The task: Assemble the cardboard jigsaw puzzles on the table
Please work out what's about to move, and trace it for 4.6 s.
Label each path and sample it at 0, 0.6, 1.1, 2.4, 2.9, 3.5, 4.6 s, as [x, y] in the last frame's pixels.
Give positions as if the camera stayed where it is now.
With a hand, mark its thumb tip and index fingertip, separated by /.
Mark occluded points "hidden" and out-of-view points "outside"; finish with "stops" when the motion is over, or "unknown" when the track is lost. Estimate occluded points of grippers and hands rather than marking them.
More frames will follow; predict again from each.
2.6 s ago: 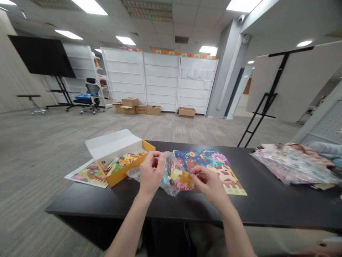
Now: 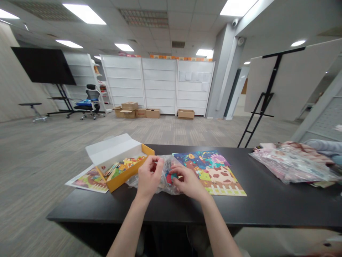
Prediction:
clear plastic bag of puzzle pieces: [165, 177] [164, 179] [166, 178] [167, 178] [168, 181] [171, 176] [175, 177]
brown puzzle piece: hidden hidden [193, 174] [194, 177] [175, 175] hidden hidden
left hand: [163, 161]/[162, 164] [165, 162]/[164, 165] [164, 161]/[163, 165] [165, 160]/[164, 164] [170, 162]/[170, 166] [171, 160]/[170, 164] [175, 160]/[173, 164]
right hand: [175, 181]/[168, 177] [170, 180]/[162, 178] [191, 179]/[197, 178] [193, 175]/[195, 176] [175, 171]/[173, 170] [227, 166]/[231, 165] unknown

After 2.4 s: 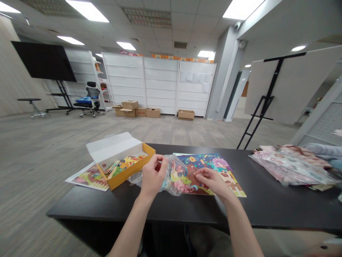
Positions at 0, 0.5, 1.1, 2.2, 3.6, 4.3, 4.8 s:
clear plastic bag of puzzle pieces: [169, 177] [169, 179] [172, 175] [177, 176] [175, 178] stops
brown puzzle piece: [194, 176] [176, 174] hidden hidden hidden hidden hidden
left hand: [167, 159]/[165, 163] [172, 161]/[171, 165] [173, 159]/[171, 163] [176, 160]/[175, 163] [179, 162]/[176, 167] stops
right hand: [194, 175]/[196, 176] [176, 170]/[174, 170] [227, 167]/[231, 166] unknown

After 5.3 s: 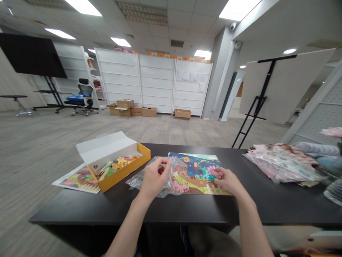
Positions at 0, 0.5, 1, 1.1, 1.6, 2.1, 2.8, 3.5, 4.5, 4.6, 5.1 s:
clear plastic bag of puzzle pieces: [168, 180] [169, 180] [170, 180] [169, 180] [170, 180] [169, 180] [163, 175] [160, 180] [163, 177] stops
turquoise puzzle piece: hidden [213, 177] [210, 177] [209, 177] [204, 178] [204, 179] [206, 176] hidden hidden hidden hidden
left hand: [171, 164]/[169, 168] [172, 164]/[171, 169] [173, 164]/[171, 168] [172, 164]/[171, 168] [173, 164]/[171, 169] [171, 163]/[170, 168] [163, 157]/[162, 161] [165, 159]/[164, 165] stops
right hand: [215, 179]/[213, 172] [218, 172]/[217, 171] [210, 177]/[213, 177] [211, 178]/[214, 178] [203, 174]/[205, 172] [205, 183]/[209, 181] [206, 175]/[212, 176] [168, 171]/[163, 172] [202, 177]/[205, 177] [204, 178]/[207, 177] [206, 178]/[202, 172]

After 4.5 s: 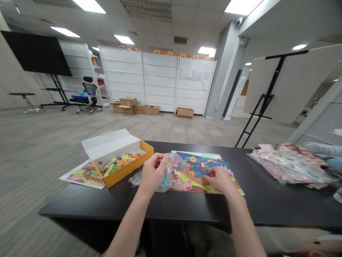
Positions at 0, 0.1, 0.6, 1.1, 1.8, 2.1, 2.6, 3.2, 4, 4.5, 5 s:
blue patterned puzzle piece: [206, 173] [207, 174] [206, 172] [204, 171] [179, 170] hidden hidden hidden hidden hidden hidden
blue and orange puzzle piece: hidden hidden hidden hidden hidden hidden [205, 174] [201, 173] [199, 175] [201, 175] [181, 172]
right hand: [205, 176]/[208, 176] [207, 177]/[210, 176] [209, 177]/[206, 171] [208, 174]/[207, 169] [180, 173]/[179, 170] [179, 173]/[176, 166] [199, 178]/[203, 176] [200, 177]/[201, 171] [200, 174]/[200, 168] [203, 176]/[203, 169] [180, 170]/[180, 169]

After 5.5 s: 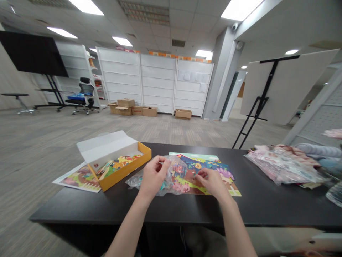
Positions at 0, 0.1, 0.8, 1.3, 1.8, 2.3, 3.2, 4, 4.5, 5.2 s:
reddish brown puzzle piece: [192, 176] [193, 176] [194, 175] [187, 182] [177, 174] hidden hidden hidden hidden hidden
navy and red puzzle piece: hidden hidden hidden hidden hidden [189, 177] [175, 176] hidden hidden hidden
navy puzzle piece: hidden hidden hidden hidden hidden hidden hidden [189, 170] [191, 170] [177, 173]
right hand: [196, 174]/[198, 177] [192, 178]/[196, 178] [197, 175]/[197, 171] [187, 182]/[192, 180] [183, 176]/[179, 170] [184, 180]/[190, 180] [176, 174]/[177, 173] [185, 173]/[185, 166] [194, 172]/[195, 172] [179, 173]/[183, 174]

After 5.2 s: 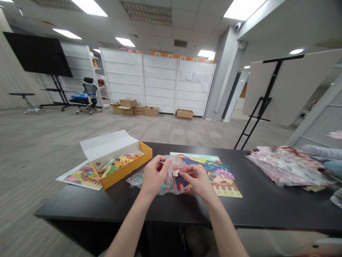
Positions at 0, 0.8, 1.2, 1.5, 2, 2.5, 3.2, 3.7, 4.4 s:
right hand: [179, 173]/[183, 173] [197, 170]/[194, 170] [204, 176]/[205, 171] [204, 171]/[207, 172] [177, 171]/[177, 168] [208, 179]/[213, 180] [176, 175]/[175, 169] [195, 172]/[192, 169] [224, 174]/[230, 171]

